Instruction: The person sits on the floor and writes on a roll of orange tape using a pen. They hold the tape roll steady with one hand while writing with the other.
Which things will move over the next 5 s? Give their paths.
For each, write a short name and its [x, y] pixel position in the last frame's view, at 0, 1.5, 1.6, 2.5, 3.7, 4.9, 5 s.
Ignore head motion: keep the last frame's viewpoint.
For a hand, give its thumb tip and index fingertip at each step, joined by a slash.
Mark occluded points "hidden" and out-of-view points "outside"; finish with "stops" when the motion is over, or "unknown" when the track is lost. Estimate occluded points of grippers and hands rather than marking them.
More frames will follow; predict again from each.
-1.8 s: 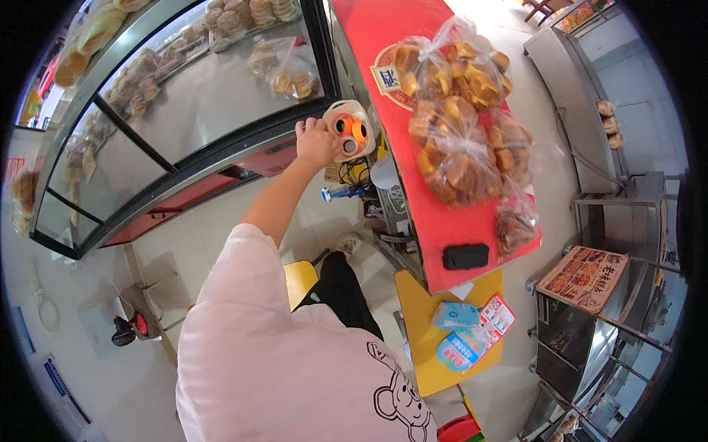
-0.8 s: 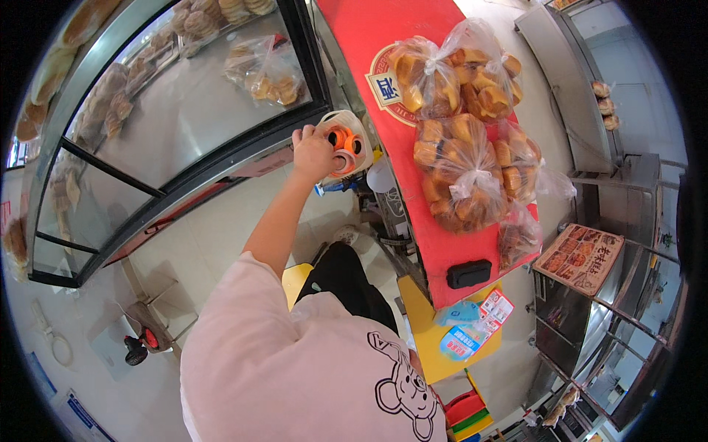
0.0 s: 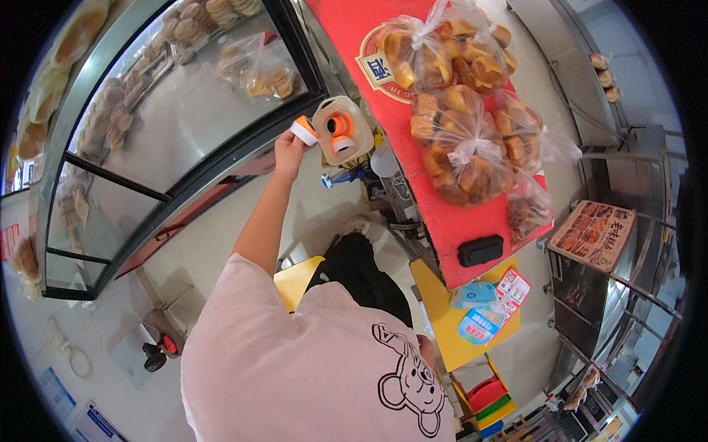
orange tape roll with white outer strip: [304, 131] [251, 158] [252, 158] [257, 171] [263, 168] [269, 160] [268, 163]
orange tape roll with loose end: [344, 146] hidden hidden hidden [309, 114] [333, 126] [334, 128]
left hand: [306, 131]/[309, 126] [257, 164]/[264, 161] [258, 163]/[264, 160] [262, 173]/[270, 171] [266, 172]/[274, 173] [276, 165]/[285, 170] [276, 167]/[285, 172]
right hand: [413, 340]/[415, 336] [352, 149]/[354, 148] [352, 148]/[354, 147] [346, 138]/[350, 133] [340, 135]/[349, 134] [369, 150]/[369, 152] [367, 152]/[368, 153]

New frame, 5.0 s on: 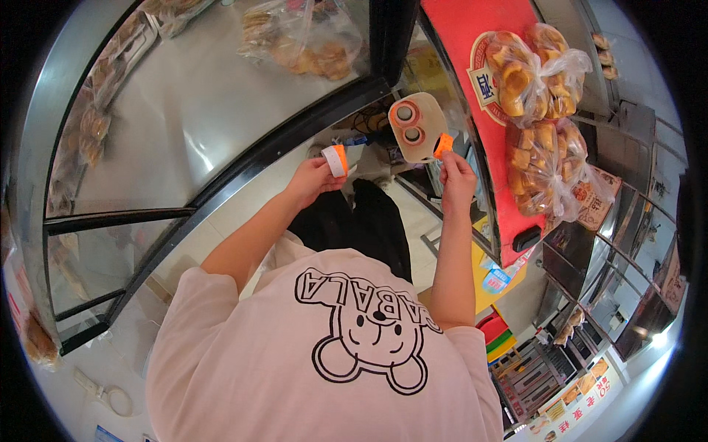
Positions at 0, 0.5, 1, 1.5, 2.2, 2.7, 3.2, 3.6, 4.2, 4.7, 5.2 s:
orange tape roll with white outer strip: [335, 161] [338, 172] [379, 195] [435, 187] [443, 181] [450, 177] stops
orange tape roll with loose end: [444, 146] [420, 151] [432, 221] [453, 252] [464, 250] [433, 193] [443, 185] [443, 205] [421, 129] [429, 146] [426, 161]
left hand: [336, 161]/[342, 163] [337, 170]/[343, 164] [376, 192]/[382, 186] [429, 187]/[431, 179] [450, 176]/[446, 168] [384, 212]/[384, 206] [419, 142]/[424, 133] [409, 139]/[410, 136] [378, 141]/[385, 134] [401, 131]/[397, 127] [397, 127]/[396, 124]
right hand: [445, 153]/[443, 152] [413, 165]/[418, 165] [425, 232]/[430, 232] [449, 262]/[453, 262] [461, 261]/[464, 259] [431, 209]/[437, 209] [438, 198]/[443, 198] [434, 216]/[440, 218] [418, 144]/[419, 143] [423, 160]/[430, 166] [417, 175]/[424, 180]

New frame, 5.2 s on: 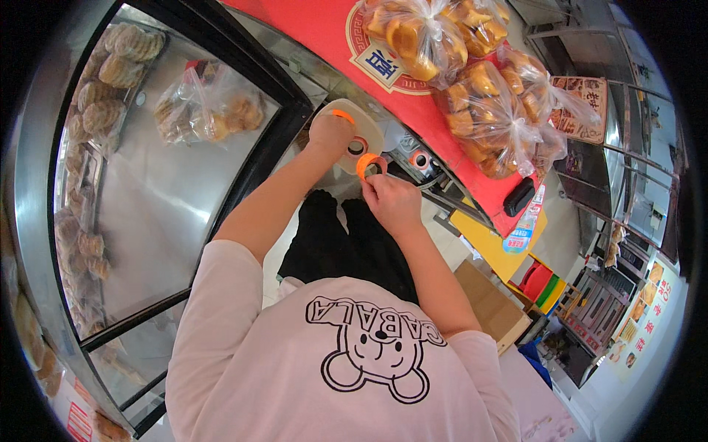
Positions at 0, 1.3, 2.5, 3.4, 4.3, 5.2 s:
orange tape roll with loose end: [371, 167] [350, 212] [428, 242] [391, 237] [380, 243] [383, 245]
left hand: [339, 139]/[338, 137] [338, 235]/[343, 221] [419, 244]/[418, 239] [384, 237]/[387, 228] [373, 241]/[375, 232] [375, 245]/[378, 235]
right hand: [367, 184]/[375, 187] [375, 196]/[371, 197] [438, 248]/[438, 236] [402, 252]/[395, 251] [474, 187]/[487, 184] [449, 198]/[454, 199]

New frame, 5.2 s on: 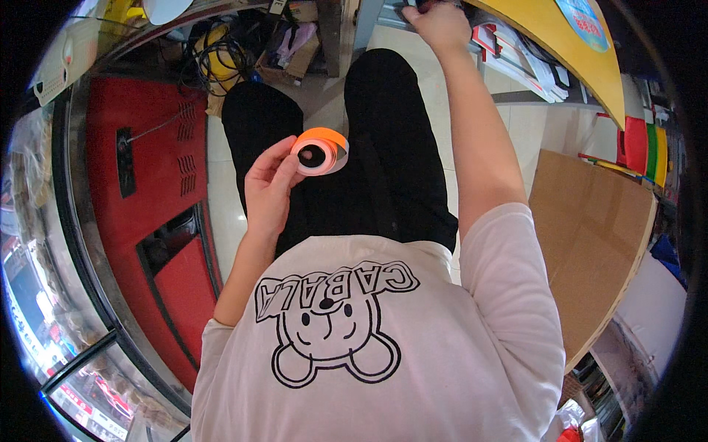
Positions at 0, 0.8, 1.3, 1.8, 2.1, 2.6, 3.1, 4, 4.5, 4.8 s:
orange tape roll with loose end: [316, 152] [321, 155] [328, 156] [314, 161] [314, 162] [301, 166] [297, 178] [325, 179] [318, 175] [316, 171]
white marker with orange band: hidden [413, 28] [415, 12] hidden hidden hidden hidden hidden hidden hidden
left hand: [291, 158]/[292, 139] [297, 158]/[299, 140] [304, 158]/[306, 140] [291, 164]/[292, 146] [291, 167]/[291, 149] [277, 175]/[277, 155] [273, 186]/[272, 167] [301, 182]/[303, 163] [294, 178]/[295, 160] [294, 172]/[295, 154]
right hand: [409, 10]/[426, 12] [420, 55]/[416, 67] [418, 13]/[408, 20] outside outside outside outside outside [439, 31]/[441, 27] [495, 57]/[500, 55]

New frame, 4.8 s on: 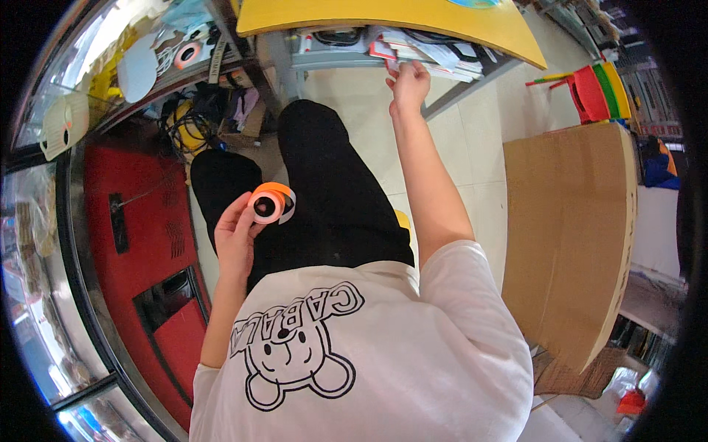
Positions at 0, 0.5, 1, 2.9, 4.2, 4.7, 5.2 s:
orange tape roll with loose end: [268, 204] [282, 198] [287, 191] [338, 53] hidden outside outside
left hand: [248, 208]/[249, 194] [261, 200]/[261, 186] [266, 194]/[267, 181] [328, 55]/[331, 40] [303, 72]/[305, 65] outside outside
right hand: [402, 64]/[410, 61] [433, 40]/[429, 42] [454, 33]/[442, 25] [364, 80]/[369, 82] [340, 148]/[343, 139] [367, 162]/[371, 162] [390, 179]/[396, 180]

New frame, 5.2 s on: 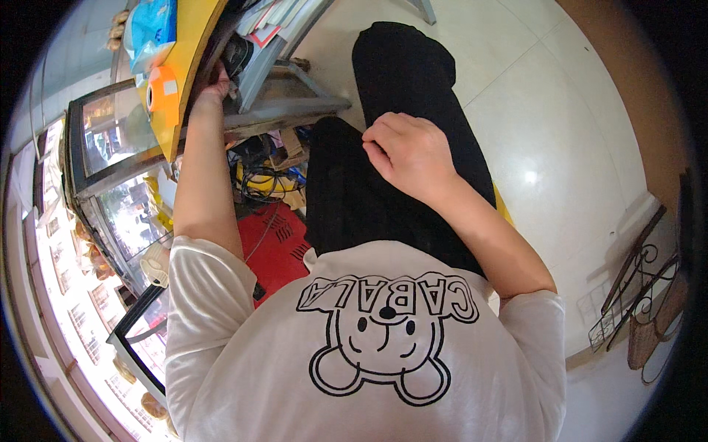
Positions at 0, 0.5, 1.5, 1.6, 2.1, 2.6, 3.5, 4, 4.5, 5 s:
pair of white markers with red and orange bands: hidden hidden hidden hidden hidden hidden [348, 93] [379, 72] [388, 89] [355, 104]
left hand: [191, 68]/[199, 54] [220, 102]/[230, 91] [241, 113]/[254, 97] [236, 110]/[251, 97] [188, 86]/[194, 74] [239, 94]/[234, 90] [248, 68]/[243, 64] [208, 54]/[197, 48] [244, 77]/[242, 68] [278, 122]/[288, 91]
right hand: [371, 145]/[377, 142] [378, 138]/[384, 136] [232, 107]/[231, 100] [246, 100]/[244, 91] [280, 89]/[274, 80] [230, 88]/[228, 73] [349, 99]/[344, 111] [397, 91]/[387, 99] [405, 108]/[402, 121] [364, 130]/[356, 135]

